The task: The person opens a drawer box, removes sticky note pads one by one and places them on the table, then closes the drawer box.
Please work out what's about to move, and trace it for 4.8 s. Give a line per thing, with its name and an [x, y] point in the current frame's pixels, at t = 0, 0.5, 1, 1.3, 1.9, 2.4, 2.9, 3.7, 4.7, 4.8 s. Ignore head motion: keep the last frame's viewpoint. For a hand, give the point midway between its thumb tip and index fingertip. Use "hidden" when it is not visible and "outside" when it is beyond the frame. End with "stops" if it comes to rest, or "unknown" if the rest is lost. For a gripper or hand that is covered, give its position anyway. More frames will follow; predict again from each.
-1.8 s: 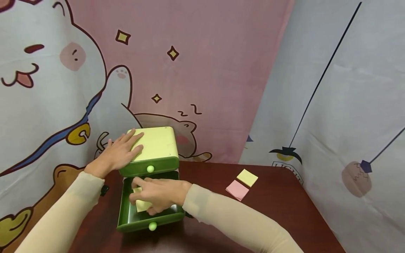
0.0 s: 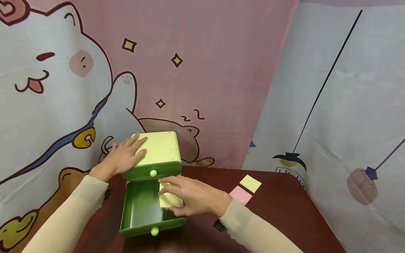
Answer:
yellow sticky note pad: [170, 197] [180, 195] [191, 193] [199, 192] [218, 192] [228, 191] [236, 190] [249, 188] [263, 190] [264, 190]
right hand: [169, 203] [179, 201] [191, 198] [200, 197] [219, 195] [229, 195] [236, 193] [249, 188] [262, 190] [263, 191]

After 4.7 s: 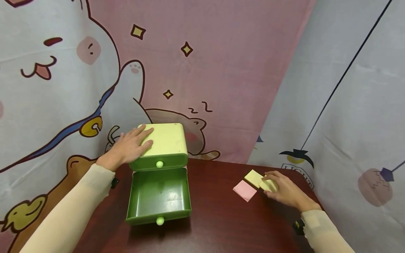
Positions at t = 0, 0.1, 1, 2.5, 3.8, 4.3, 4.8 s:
yellow sticky note pad: [268, 186] [270, 186] [273, 190] stops
right hand: [268, 186] [269, 187] [274, 193] [272, 191] [262, 187] [253, 186] [239, 190]

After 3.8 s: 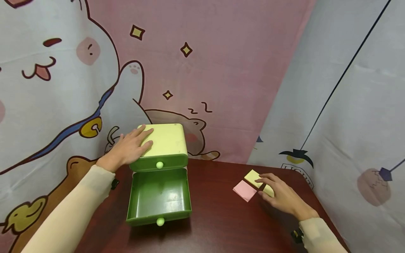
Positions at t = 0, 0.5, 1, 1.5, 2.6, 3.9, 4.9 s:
right hand: [262, 187] [253, 186] [239, 190] [229, 197] [191, 221] [163, 222] [161, 216]

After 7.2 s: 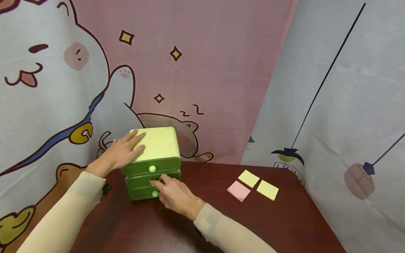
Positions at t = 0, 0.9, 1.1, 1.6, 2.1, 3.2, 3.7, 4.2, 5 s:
green drawer with round knob: [149, 194] [149, 194] [149, 194] [150, 194] [152, 197] [155, 203] [155, 207] [156, 210] [154, 214]
right hand: [158, 187] [159, 197] [160, 200] [161, 200] [163, 204] [164, 218] [166, 224] [167, 228] [166, 237]

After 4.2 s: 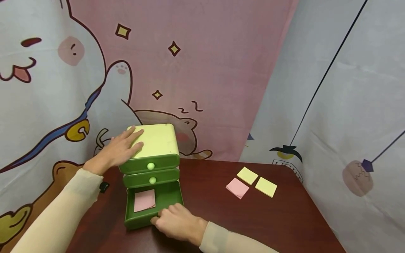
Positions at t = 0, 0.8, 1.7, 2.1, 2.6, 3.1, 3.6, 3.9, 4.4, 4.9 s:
pink sticky note pad: [145, 200] [145, 200] [145, 200] [145, 200] [145, 200] [145, 200] [141, 213] [139, 214] [142, 213] [149, 215]
right hand: [166, 225] [165, 234] [162, 230] [156, 222] [152, 210] [147, 213] [145, 212] [142, 217] stops

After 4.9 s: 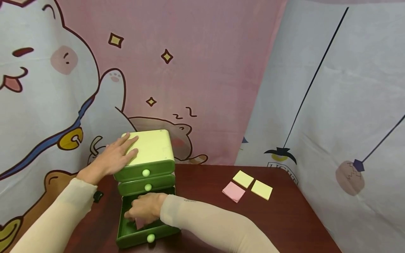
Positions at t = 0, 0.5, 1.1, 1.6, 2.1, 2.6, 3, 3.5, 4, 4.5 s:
pink sticky note pad: [141, 222] [142, 222] [141, 220] [141, 218] [145, 215] [153, 212] [161, 210] [174, 211] [186, 208] [200, 203]
right hand: [140, 225] [140, 222] [140, 227] [141, 223] [145, 219] [152, 215] [160, 213] [172, 214] [185, 211] [200, 206]

